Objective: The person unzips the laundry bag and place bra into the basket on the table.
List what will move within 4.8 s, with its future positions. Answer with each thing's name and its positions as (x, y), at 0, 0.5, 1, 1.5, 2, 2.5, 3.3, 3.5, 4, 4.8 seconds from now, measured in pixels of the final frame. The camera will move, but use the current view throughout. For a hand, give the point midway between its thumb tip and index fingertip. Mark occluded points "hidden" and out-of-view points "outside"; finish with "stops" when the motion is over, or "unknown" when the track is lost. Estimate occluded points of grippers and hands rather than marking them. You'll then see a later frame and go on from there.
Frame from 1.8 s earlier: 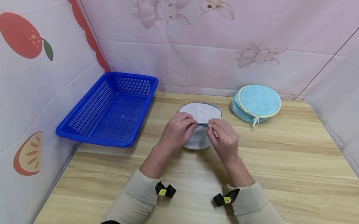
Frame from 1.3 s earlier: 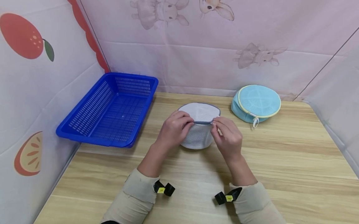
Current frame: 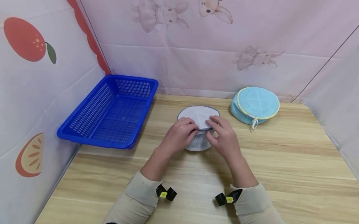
white mesh laundry bag: (199, 128) (198, 129) (196, 131) (200, 134) (201, 139) (200, 142) (192, 134) stops
black bra: hidden hidden (196, 123) (196, 123) (196, 123) (196, 123) (201, 123) (204, 124) (202, 124) (201, 118)
left hand: (196, 131) (193, 125) (189, 118) (191, 122) (195, 140) (196, 144) (199, 117) (200, 122) (195, 120) (192, 111)
right hand: (205, 126) (205, 125) (209, 120) (223, 116) (219, 120) (207, 120) (211, 120) stops

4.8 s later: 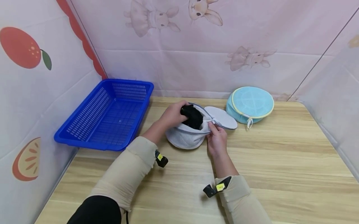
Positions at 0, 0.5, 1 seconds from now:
black bra: (192, 117) (191, 107) (172, 92)
left hand: (186, 112) (185, 102) (164, 87)

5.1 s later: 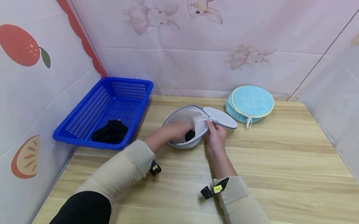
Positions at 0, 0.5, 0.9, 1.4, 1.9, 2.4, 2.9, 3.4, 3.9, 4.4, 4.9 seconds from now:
white mesh laundry bag: (187, 128) (186, 131) (185, 126) (184, 126) (184, 125) (184, 125) (182, 125) (177, 123) (172, 103) stops
small black garment: (190, 135) (184, 108) (139, 86) (100, 109) (102, 123) (99, 125) stops
left hand: (185, 137) (186, 109) (143, 89) (99, 109) (102, 119) (107, 110) (157, 112) (171, 121) (163, 104) (161, 101) (165, 100)
right hand: (204, 119) (205, 119) (204, 119) (204, 119) (204, 119) (204, 119) (203, 119) (196, 115) (192, 97) (190, 112) (219, 108)

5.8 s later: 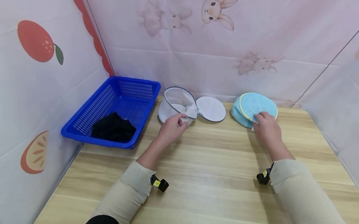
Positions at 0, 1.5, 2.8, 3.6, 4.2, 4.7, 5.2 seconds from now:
light blue mesh laundry bag: (254, 110) (212, 126) (205, 123) stops
left hand: (185, 119) (197, 132) (201, 131) (205, 134) (204, 134) (199, 131) (205, 135)
right hand: (252, 119) (215, 136) (204, 134) (206, 132) (211, 134) (213, 133) (209, 135)

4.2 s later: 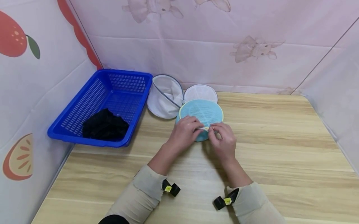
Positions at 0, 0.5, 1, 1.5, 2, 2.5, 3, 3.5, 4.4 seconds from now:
left hand: (201, 128) (195, 125) (202, 129) (201, 130) (199, 130) (202, 129) (202, 129) (199, 129) (194, 126)

